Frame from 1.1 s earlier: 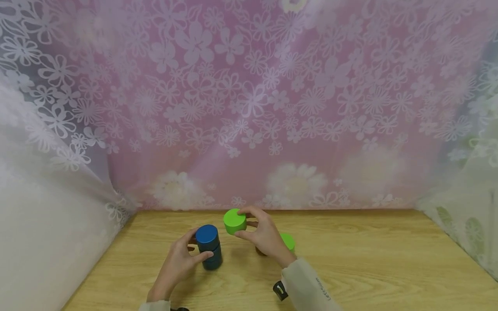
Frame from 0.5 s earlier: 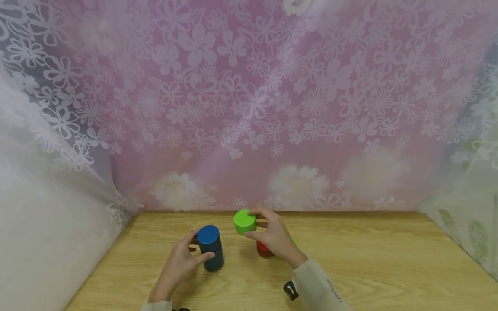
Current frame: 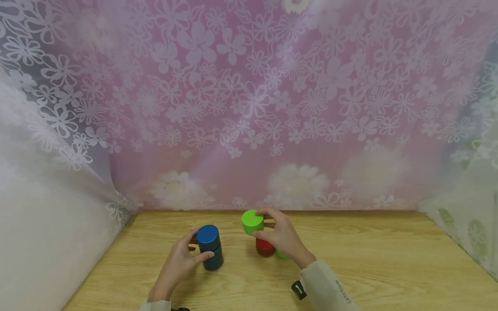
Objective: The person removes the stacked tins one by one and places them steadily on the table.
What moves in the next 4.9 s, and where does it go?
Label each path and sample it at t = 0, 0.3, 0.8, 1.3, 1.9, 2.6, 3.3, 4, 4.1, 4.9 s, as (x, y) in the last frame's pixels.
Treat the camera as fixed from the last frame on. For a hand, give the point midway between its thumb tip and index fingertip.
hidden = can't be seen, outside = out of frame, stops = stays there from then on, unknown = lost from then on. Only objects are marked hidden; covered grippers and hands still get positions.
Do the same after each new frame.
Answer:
round green tin: (253, 222) (259, 222) (269, 223) (280, 226) (287, 227) (296, 231) (304, 233) (307, 239) (307, 240) (308, 246)
right hand: (258, 224) (263, 224) (273, 225) (285, 227) (292, 229) (302, 233) (309, 236) (312, 241) (312, 243) (314, 249)

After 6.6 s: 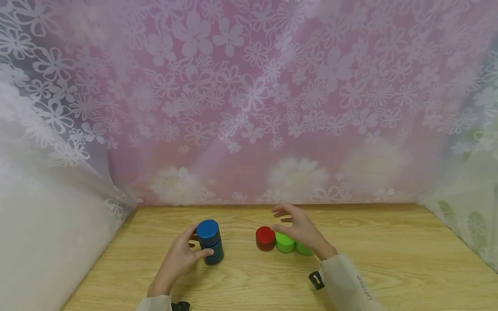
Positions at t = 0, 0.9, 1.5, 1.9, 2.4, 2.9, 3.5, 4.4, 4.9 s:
round blue tin: (209, 232) (209, 232) (209, 232) (209, 232) (208, 233) (208, 233) (216, 230) (228, 230) (238, 229)
right hand: (276, 218) (243, 225) (226, 230) (219, 233) (215, 231) (212, 233) (220, 232) (231, 233) (242, 232)

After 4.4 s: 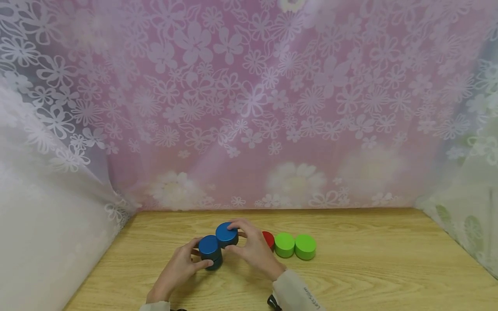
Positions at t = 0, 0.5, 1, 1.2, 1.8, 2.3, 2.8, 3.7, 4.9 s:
round blue tin: (227, 234) (237, 233) (250, 229) (255, 229) (270, 227) (280, 227) (293, 226) (307, 230) (324, 235)
right hand: (230, 237) (241, 236) (253, 233) (260, 233) (275, 231) (285, 230) (298, 230) (314, 234) (329, 239)

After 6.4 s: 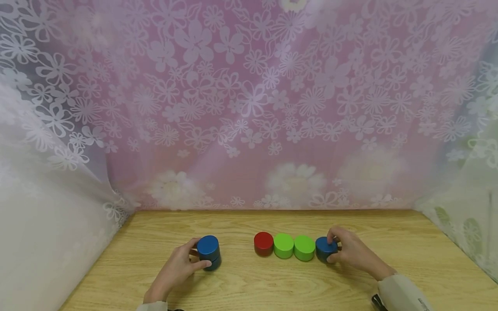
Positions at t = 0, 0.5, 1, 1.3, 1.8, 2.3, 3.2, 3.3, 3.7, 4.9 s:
right hand: (333, 252) (331, 251) (321, 232) (313, 227) (296, 225) (275, 227) (251, 235) (248, 236) (239, 240) (221, 243)

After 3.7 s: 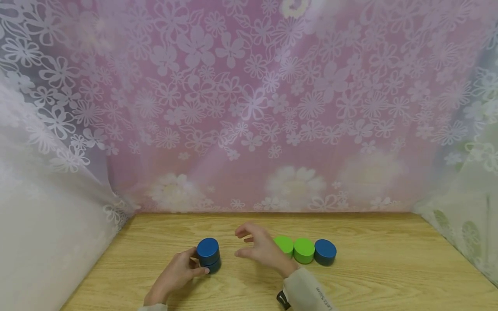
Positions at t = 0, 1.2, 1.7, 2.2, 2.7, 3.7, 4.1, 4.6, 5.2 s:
round blue tin: (209, 251) (209, 251) (209, 251) (208, 250) (208, 251) (224, 245) (230, 244) (239, 242) (254, 238)
right hand: (239, 242) (221, 246) (218, 244) (214, 247) (211, 249) (227, 245) (233, 244) (241, 242) (258, 237)

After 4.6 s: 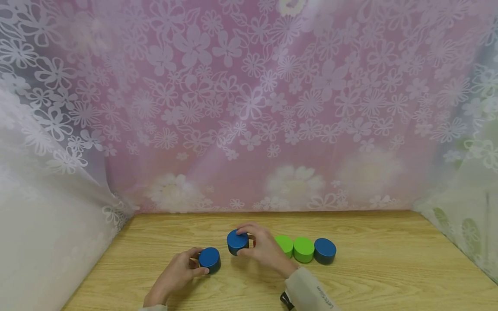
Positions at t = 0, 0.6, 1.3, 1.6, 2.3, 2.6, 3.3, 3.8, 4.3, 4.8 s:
round blue tin: (238, 242) (254, 237) (270, 235) (277, 234) (287, 233) (291, 234) (302, 235) (310, 234) (318, 235) (323, 235)
right hand: (240, 242) (257, 237) (273, 234) (279, 234) (289, 234) (294, 234) (305, 235) (313, 234) (320, 236) (325, 237)

